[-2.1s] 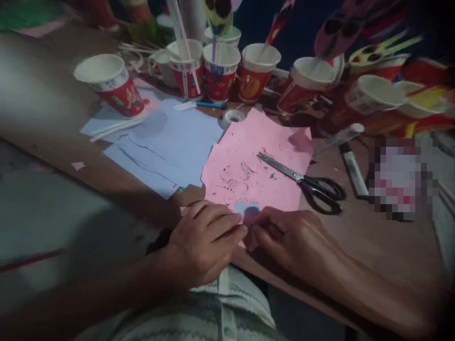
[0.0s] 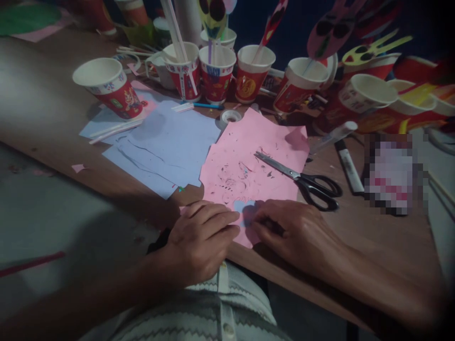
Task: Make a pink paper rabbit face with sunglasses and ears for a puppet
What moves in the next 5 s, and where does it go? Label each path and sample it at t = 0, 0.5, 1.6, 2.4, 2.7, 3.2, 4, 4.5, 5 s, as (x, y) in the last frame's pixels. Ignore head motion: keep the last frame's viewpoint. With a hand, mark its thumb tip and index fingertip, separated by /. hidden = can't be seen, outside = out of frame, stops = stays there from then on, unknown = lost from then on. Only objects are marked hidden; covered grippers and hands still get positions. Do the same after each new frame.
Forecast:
pink paper rabbit face with blue sunglasses: (246, 215) (246, 215) (248, 213) (246, 214) (246, 215) (246, 214) (243, 210) (271, 199) (237, 176)
left hand: (229, 240)/(242, 232) (228, 236)/(245, 227) (228, 237)/(244, 227) (229, 239)/(245, 231) (229, 240)/(243, 230) (225, 238)/(242, 234) (211, 226)/(232, 220) (263, 207)/(265, 194) (236, 179)/(232, 181)
right hand: (261, 223)/(256, 227) (261, 224)/(259, 229) (271, 227)/(260, 219) (263, 239)/(253, 228) (265, 238)/(250, 223) (264, 237)/(254, 225) (250, 215)/(243, 199) (287, 188)/(283, 198) (257, 224)/(258, 203)

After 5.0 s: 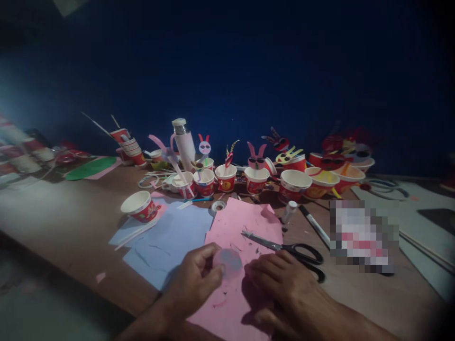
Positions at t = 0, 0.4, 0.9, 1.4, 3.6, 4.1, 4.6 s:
pink paper rabbit face with blue sunglasses: (227, 263) (188, 245) (196, 249) hidden hidden hidden (199, 241)
large ink-marked pink sheet: (242, 250) (242, 250) (242, 250) (242, 250) hidden hidden (261, 260)
black-handled scissors: (279, 248) (279, 248) (274, 249) (270, 243) (270, 254) hidden hidden
left hand: (226, 267)/(225, 269) (188, 245)/(186, 239) (201, 239)/(197, 240) (199, 232)/(208, 215) unknown
right hand: (252, 314)/(251, 288) (257, 302)/(253, 282) (271, 252)/(266, 245) (275, 246)/(267, 242) (279, 257)/(282, 255) (285, 253)/(286, 255) (311, 252)/(304, 258)

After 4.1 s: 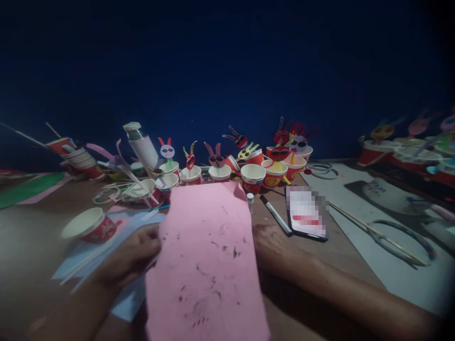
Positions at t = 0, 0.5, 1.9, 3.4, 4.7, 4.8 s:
bunch of light blue paper sheets: (124, 260) (124, 260) (124, 260) (124, 253) (90, 241) (90, 241)
right hand: (247, 243)/(249, 245) (266, 238)/(262, 244) (226, 283)/(214, 282) (228, 286)/(215, 278) (227, 284)/(217, 282) (228, 282)/(218, 282)

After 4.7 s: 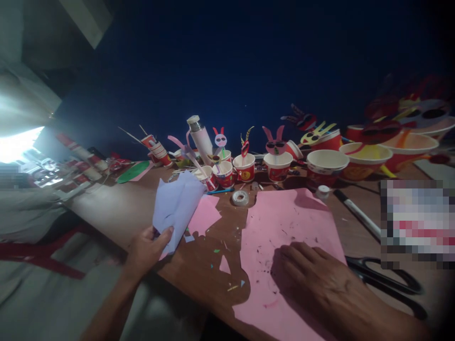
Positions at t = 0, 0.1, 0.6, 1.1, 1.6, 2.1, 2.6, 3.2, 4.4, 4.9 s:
bunch of light blue paper sheets: (176, 208) (176, 208) (167, 207) (169, 212) (229, 248) (226, 252) (225, 244) (223, 245) (215, 246) (215, 246)
empty red paper cup: (169, 198) (169, 198) (169, 198) (169, 198) (169, 198) (169, 198) (169, 198) (169, 198) (169, 198) (155, 190)
left hand: (171, 228)/(167, 238) (170, 229)/(164, 241) (164, 234)/(155, 250) (158, 249)/(148, 271) (225, 284)/(223, 291) (220, 289)/(219, 298) (228, 274)/(228, 276) (221, 259)/(230, 264) (157, 201)/(154, 199) (154, 192)/(152, 191)
right hand: (291, 275)/(279, 269) (293, 274)/(280, 270) (291, 274)/(280, 271) (287, 276)/(281, 276) (283, 276)/(275, 264) (283, 285)/(274, 263) (287, 277)/(273, 262) (285, 280)/(274, 267) (287, 280)/(275, 260) (287, 276)/(278, 261)

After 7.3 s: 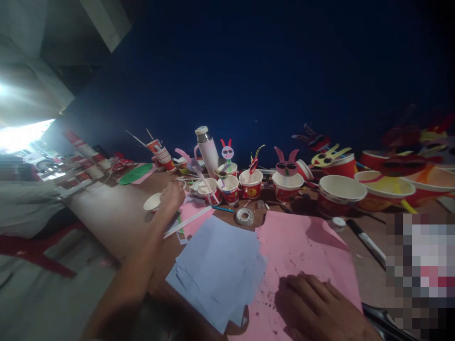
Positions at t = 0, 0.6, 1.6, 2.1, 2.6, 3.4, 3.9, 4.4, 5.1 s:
pink paper rabbit face with blue sunglasses: hidden (238, 248) (225, 267) (197, 269) (175, 270) (180, 285) (183, 296) (213, 298) (269, 300)
small light blue paper piece: hidden hidden hidden hidden hidden (234, 268) (231, 276) (280, 282) (289, 252)
right hand: (291, 318)/(280, 294) (299, 310)/(286, 284) unknown

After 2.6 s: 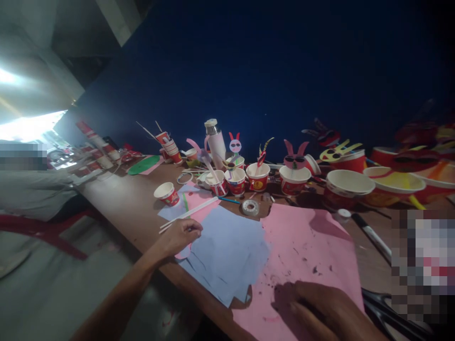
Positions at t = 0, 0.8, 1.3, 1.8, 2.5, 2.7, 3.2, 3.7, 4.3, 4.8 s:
pink paper rabbit face with blue sunglasses: (183, 251) (188, 263) (192, 273) (220, 274) (273, 277) (271, 268) (267, 268) (257, 242) (277, 252) (295, 267)
small light blue paper piece: hidden (238, 253) (236, 259) (284, 263) (294, 236) (288, 237) (292, 231) (293, 234) (304, 220) (304, 220)
left hand: (201, 232)/(203, 231) (224, 283)/(226, 271) (207, 240)/(210, 241) (275, 304)/(288, 306) (295, 261)/(301, 257) (290, 250)/(294, 251) (287, 253)/(289, 253) (257, 218)/(261, 220) (272, 220)/(280, 221) (296, 226)/(304, 233)

